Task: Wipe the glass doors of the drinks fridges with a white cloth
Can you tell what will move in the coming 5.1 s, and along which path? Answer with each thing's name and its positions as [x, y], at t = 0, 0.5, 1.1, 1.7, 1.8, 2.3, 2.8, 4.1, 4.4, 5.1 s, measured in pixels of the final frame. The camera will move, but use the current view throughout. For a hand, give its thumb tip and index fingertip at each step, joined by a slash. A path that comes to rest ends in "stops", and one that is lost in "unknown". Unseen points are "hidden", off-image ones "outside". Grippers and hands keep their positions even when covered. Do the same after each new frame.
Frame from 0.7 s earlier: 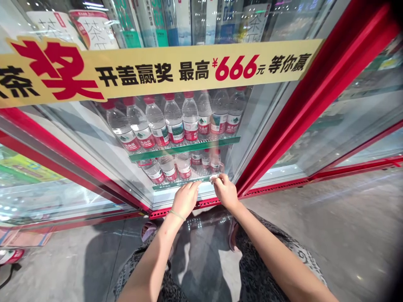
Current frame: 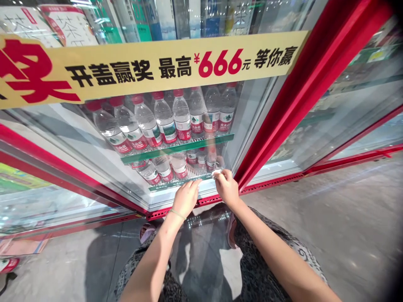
white cloth: [217, 173] [222, 173] [231, 173] [233, 171] [232, 173] [223, 178] [219, 181] [222, 177] [218, 180] [206, 185]
left hand: [196, 188]/[201, 181] [198, 188]/[202, 180] [206, 187]/[211, 179] [205, 187]/[210, 180] [205, 187]/[210, 180] [199, 188]/[204, 181] [198, 189]/[203, 182] [199, 189]/[204, 182] [194, 190]/[199, 182] [188, 192]/[193, 184]
right hand: [217, 178]/[214, 176] [221, 178]/[219, 174] [231, 175]/[231, 174] [232, 173]/[231, 174] [232, 175]/[231, 176] [223, 181]/[220, 179] [221, 185]/[217, 183] [223, 182]/[220, 180] [215, 184]/[212, 184] [206, 187]/[203, 187]

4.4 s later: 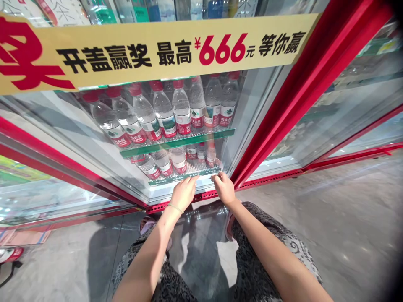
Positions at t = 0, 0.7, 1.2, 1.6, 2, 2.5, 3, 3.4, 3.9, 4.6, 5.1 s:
white cloth: [218, 175] [206, 179] [201, 177] [195, 179] [191, 181] [184, 185] [179, 180] [175, 183] [170, 189] [164, 188] [159, 192]
left hand: [194, 184]/[199, 177] [188, 186]/[193, 178] [180, 188]/[185, 181] [176, 189]/[181, 182] [173, 190]/[178, 183] [167, 191]/[172, 184] [161, 192]/[167, 185] [157, 193]/[164, 185] [152, 194]/[158, 187] [146, 196]/[153, 188] [141, 198]/[146, 189]
right hand: [215, 179]/[212, 179] [206, 182]/[203, 182] [202, 182]/[198, 180] [195, 183]/[193, 182] [191, 185]/[189, 184] [183, 187]/[183, 187] [180, 186]/[177, 183] [175, 188]/[173, 186] [171, 190]/[169, 190] [164, 191]/[162, 190] [160, 195]/[158, 194]

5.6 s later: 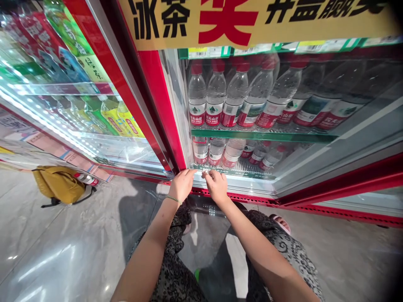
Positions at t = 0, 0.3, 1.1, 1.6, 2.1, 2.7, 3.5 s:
white cloth: [205, 173] [201, 175] [191, 175] [191, 174] [192, 179] [192, 180] [213, 180]
left hand: [192, 176]/[198, 171] [188, 175]/[194, 171] [183, 174]/[189, 170] [184, 174]/[190, 170] [184, 176]/[190, 173] [181, 176]/[187, 172] [200, 180]/[206, 176]
right hand: [206, 178]/[204, 175] [202, 178]/[200, 176] [194, 182]/[189, 175] [195, 183]/[189, 177] [196, 185]/[190, 180] [197, 187]/[190, 181] [217, 187]/[210, 181]

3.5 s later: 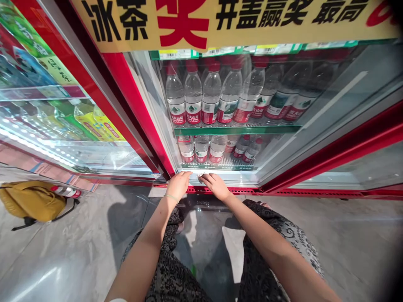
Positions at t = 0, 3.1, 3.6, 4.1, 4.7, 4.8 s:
white cloth: [201, 177] hidden [253, 178] [243, 178] [236, 179] [234, 179]
left hand: [188, 178]/[193, 173] [227, 182]/[231, 179] [216, 181]/[221, 177] [212, 180]/[216, 176] [198, 179]/[205, 175] [196, 180]/[203, 175]

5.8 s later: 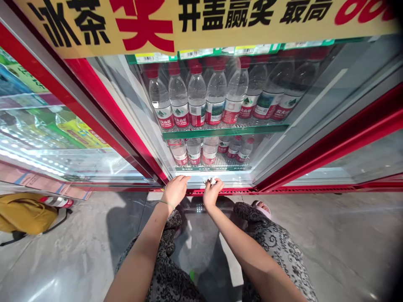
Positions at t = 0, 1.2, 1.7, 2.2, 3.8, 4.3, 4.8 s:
white cloth: [212, 181] [191, 154] [249, 87] [311, 82] hidden hidden hidden
left hand: [184, 183]/[191, 177] [157, 162]/[169, 152] [148, 157]/[167, 143] [206, 128]/[230, 112] unknown
right hand: [210, 182]/[213, 180] [194, 160]/[185, 153] [239, 117]/[231, 94] [314, 100]/[308, 74] unknown

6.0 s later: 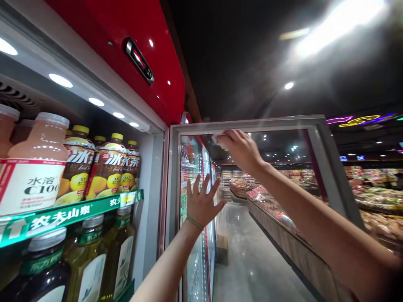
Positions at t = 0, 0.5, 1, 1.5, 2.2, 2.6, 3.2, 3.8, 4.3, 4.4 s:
white cloth: [222, 139] [189, 145] [189, 139] [199, 138] [215, 136] [228, 138] [257, 132] [276, 131] [293, 133] [288, 137]
red-framed glass fridge door: [249, 231] [252, 222] [261, 221] [269, 227] [269, 231] [266, 234] [264, 228] [256, 229] [250, 226] [248, 227]
left hand: [225, 201]/[219, 179] [224, 200]/[219, 180] [225, 201]/[219, 179] [226, 202]/[218, 180] [225, 203]/[217, 180] [227, 193]/[219, 175] [237, 147]/[233, 134] [248, 149]/[246, 135] stops
right hand: [229, 144]/[218, 139] [191, 153]/[181, 145] [193, 147]/[185, 142] [202, 146]/[193, 141] [219, 146]/[208, 138] [235, 145]/[223, 139] [261, 141]/[247, 135] [279, 141]/[265, 134] [291, 145]/[276, 135] [293, 146]/[278, 137]

